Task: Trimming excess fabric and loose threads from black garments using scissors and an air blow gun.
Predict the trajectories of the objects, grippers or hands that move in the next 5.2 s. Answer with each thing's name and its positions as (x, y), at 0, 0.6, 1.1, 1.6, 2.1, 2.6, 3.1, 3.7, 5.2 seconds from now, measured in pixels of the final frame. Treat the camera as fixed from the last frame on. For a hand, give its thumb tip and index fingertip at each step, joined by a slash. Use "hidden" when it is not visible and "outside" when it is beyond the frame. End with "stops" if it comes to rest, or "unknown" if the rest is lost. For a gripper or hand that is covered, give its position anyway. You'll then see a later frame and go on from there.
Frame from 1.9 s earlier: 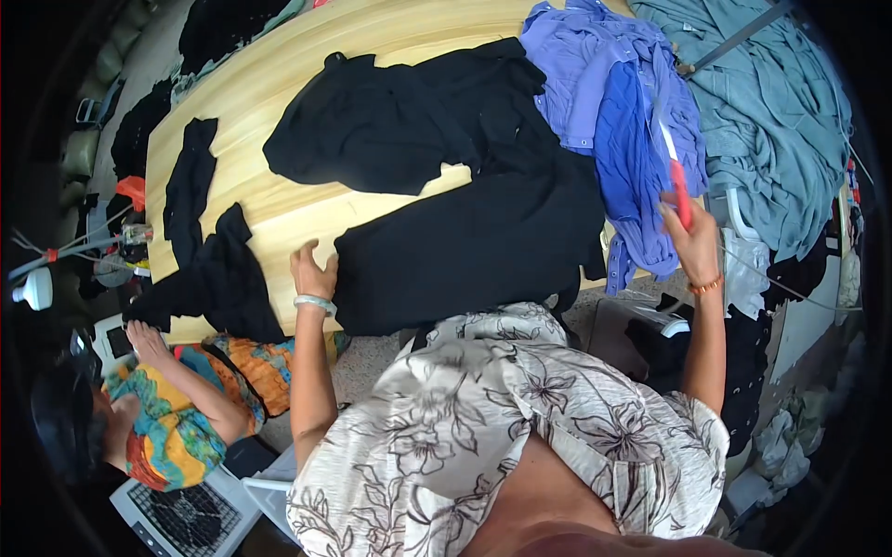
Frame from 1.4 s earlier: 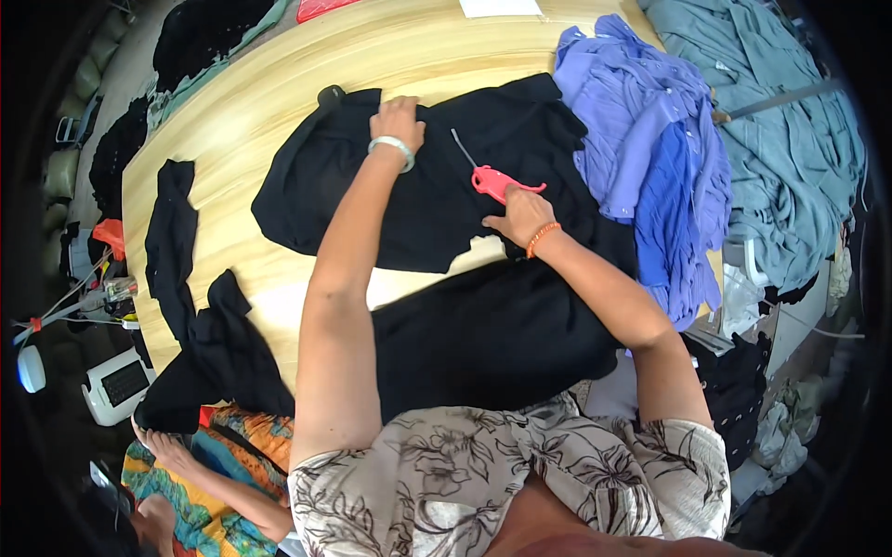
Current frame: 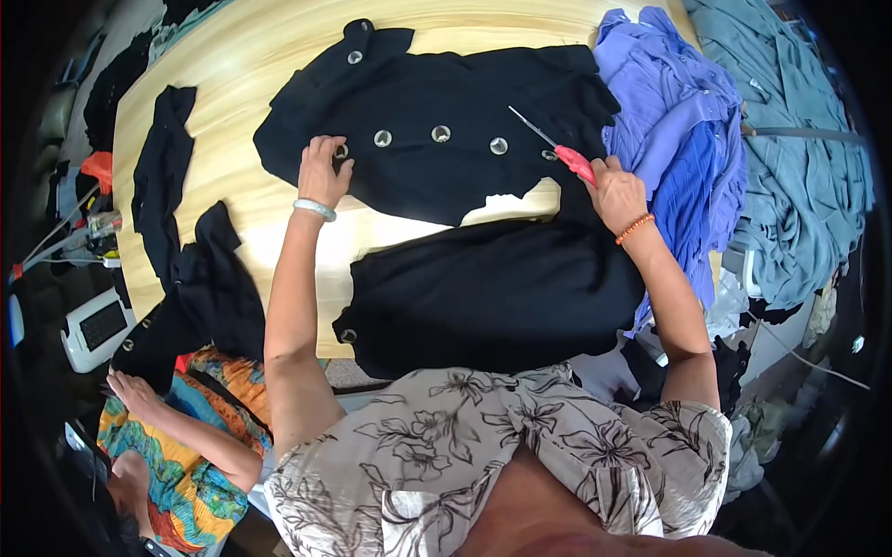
red air blow gun: (573, 160) (448, 175) (498, 177) (517, 186) (522, 200) (565, 204) (599, 221) (620, 245) (490, 116)
left hand: (345, 162)/(343, 139) (350, 162)/(347, 157) (397, 141)/(396, 135) (435, 143)/(436, 120) (437, 160)/(434, 142) (494, 158)/(497, 138) (533, 172)/(538, 158) (545, 184)/(559, 181) (460, 176)/(472, 160)
right hand: (582, 181)/(595, 171) (466, 190)/(469, 167) (512, 196)/(516, 172) (538, 204)/(539, 187) (548, 219)/(549, 206) (584, 220)/(586, 209) (616, 239)/(618, 229) (639, 263)/(639, 254) (510, 186)/(509, 134)

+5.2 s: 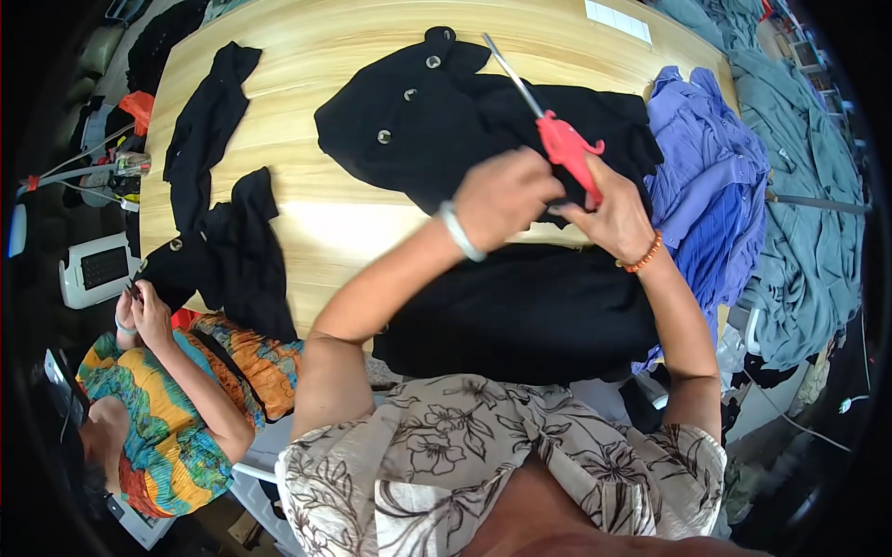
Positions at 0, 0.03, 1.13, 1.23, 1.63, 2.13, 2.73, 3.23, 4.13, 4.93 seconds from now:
red air blow gun: (562, 143) (558, 141) hidden hidden (493, 160) (495, 154) (692, 192) (689, 188) (592, 185) (607, 184)
black buttoned cardigan: (516, 150) (516, 150) (617, 144) (563, 164) (516, 148) (548, 150) (543, 169) (536, 148) stops
left hand: (526, 192)/(543, 180) (541, 204)/(559, 191) (555, 148)/(572, 158) (423, 135)/(439, 122) (424, 191)/(376, 158) (472, 187)/(487, 167) (336, 122)/(335, 117) (547, 143)/(555, 120) (607, 204)/(620, 183) (605, 204)/(619, 181)
right hand: (568, 211)/(576, 163) (560, 213)/(568, 160) outside (565, 71)/(593, 17) (500, 194)/(515, 197) (509, 203)/(521, 180) (683, 233)/(688, 218) (686, 209)/(699, 210) (602, 210)/(615, 190) (620, 212)/(629, 190)

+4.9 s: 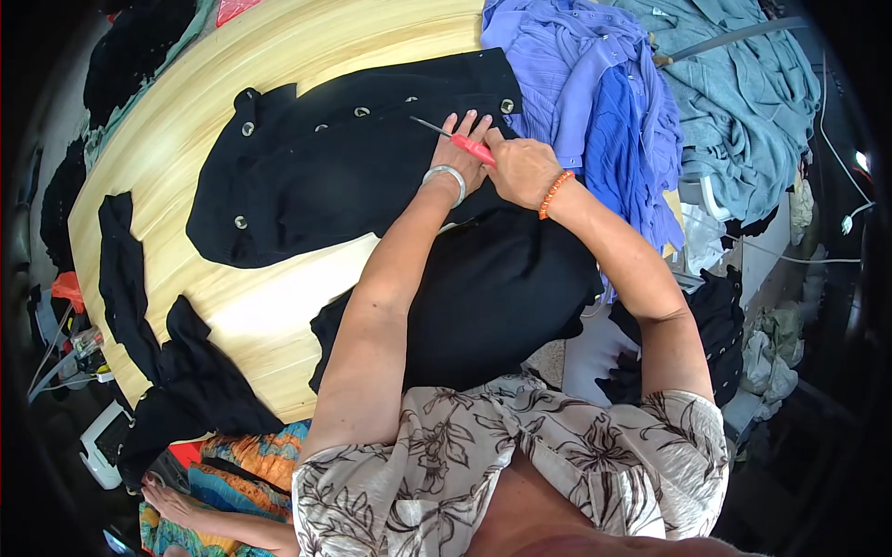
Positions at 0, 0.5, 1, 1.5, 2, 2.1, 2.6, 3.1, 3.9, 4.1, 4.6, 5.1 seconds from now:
red air blow gun: (471, 146) (449, 147) (437, 148) (539, 148) (475, 150) (455, 146) (445, 144) (439, 149) (350, 180) (352, 198) (478, 161) (452, 168)
left hand: (491, 161)/(495, 131) (491, 165)/(496, 132) (491, 161)/(495, 131) (492, 159)/(495, 130) (490, 161)/(494, 131) (493, 162)/(495, 131) (495, 164)/(498, 132) (479, 171)/(484, 137) (285, 187)/(278, 172) (279, 181)/(274, 167) (375, 141)/(370, 119) (374, 143)/(375, 141)
right hand: (497, 166)/(498, 138) (476, 164)/(476, 132) (469, 165)/(468, 133) (547, 166)/(557, 155) (498, 167)/(496, 147) (486, 163)/(482, 143) (474, 165)/(473, 130) (467, 161)/(465, 136) (371, 195)/(378, 177) (383, 202)/(385, 185) (492, 180)/(492, 158) (471, 184)/(480, 169)

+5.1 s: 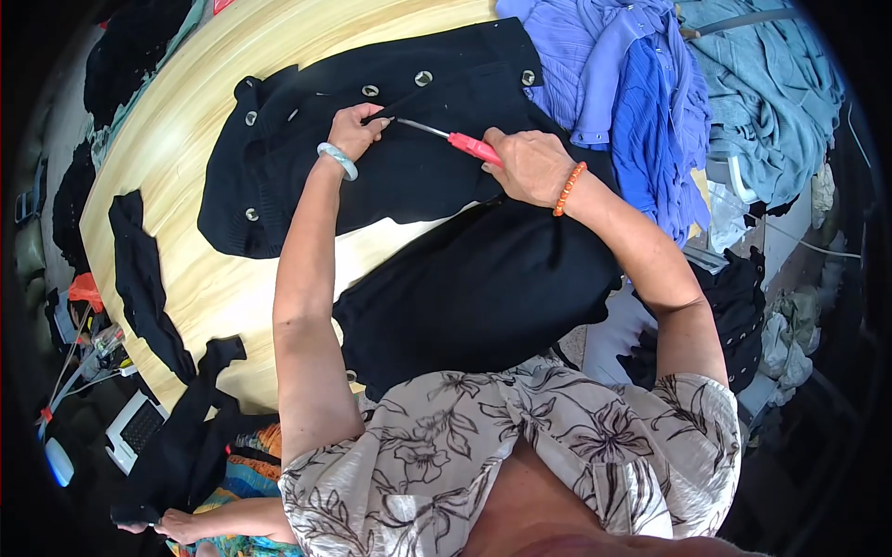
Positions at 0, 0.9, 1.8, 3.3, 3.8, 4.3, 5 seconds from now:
red air blow gun: (471, 146) (503, 70) (535, 121) (467, 145) (474, 141) (500, 143) (569, 143)
left hand: (387, 121)/(388, 119) (287, 139)/(275, 112) (275, 117)/(278, 109) (370, 109)/(370, 91) (377, 106)/(373, 98) (416, 98)/(413, 94) (496, 91)/(494, 69)
right hand: (491, 163)/(501, 146) (504, 98)/(505, 86) (546, 142)/(548, 131) (483, 164)/(488, 149) (493, 158)/(499, 143) (516, 162)/(526, 149) (578, 162)/(587, 154)

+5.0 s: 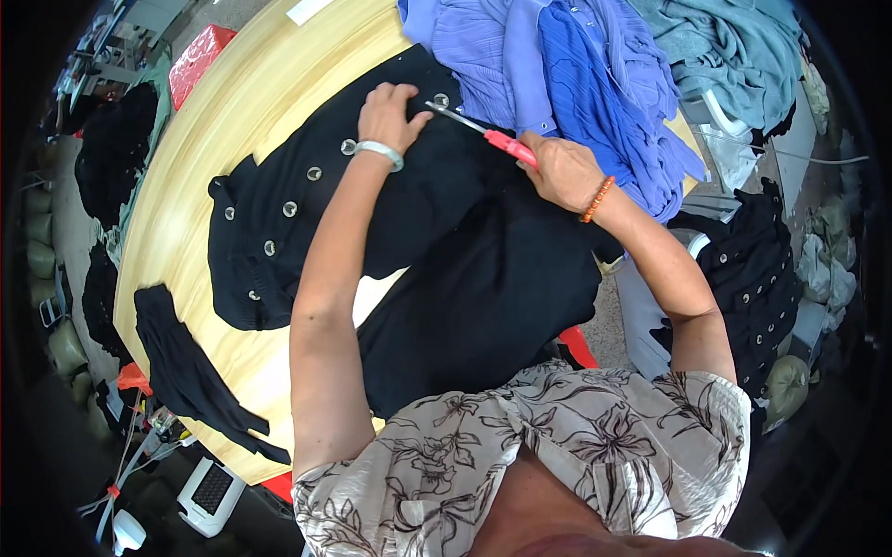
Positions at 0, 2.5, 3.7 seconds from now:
red air blow gun: (509, 145) (656, 353) (404, 90)
black buttoned cardigan: (355, 181) (449, 415) (458, 323)
left hand: (429, 115)/(419, 95) outside/(311, 537) (315, 250)/(311, 224)
right hand: (524, 162)/(531, 150) (691, 343)/(652, 333) (427, 106)/(430, 94)

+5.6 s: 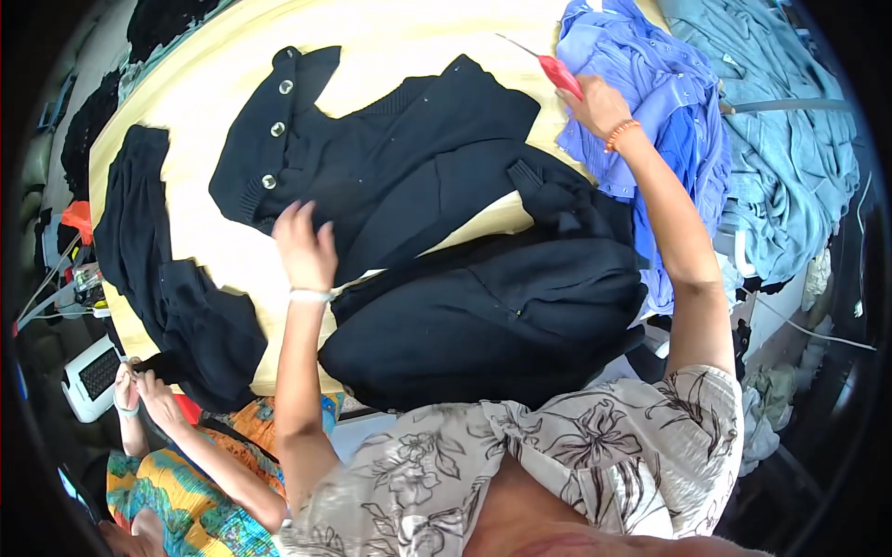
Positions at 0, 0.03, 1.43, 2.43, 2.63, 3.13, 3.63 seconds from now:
red air blow gun: (559, 74) (568, 77) (509, 125) (459, 164) (445, 182) (502, 165) (408, 242)
black buttoned cardigan: (411, 167) (394, 161) stops
left hand: (325, 225)/(311, 202) (347, 214)/(335, 188) (501, 126)/(497, 92) (510, 123)/(505, 90) (512, 122)/(508, 88) (457, 171)/(456, 144) (337, 233)/(340, 208)
right hand: (557, 89)/(574, 87) (561, 94)/(578, 94) (519, 145)/(531, 125) (480, 182)/(485, 154) (467, 198)/(472, 173) (509, 186)/(510, 162) (438, 248)/(439, 227)

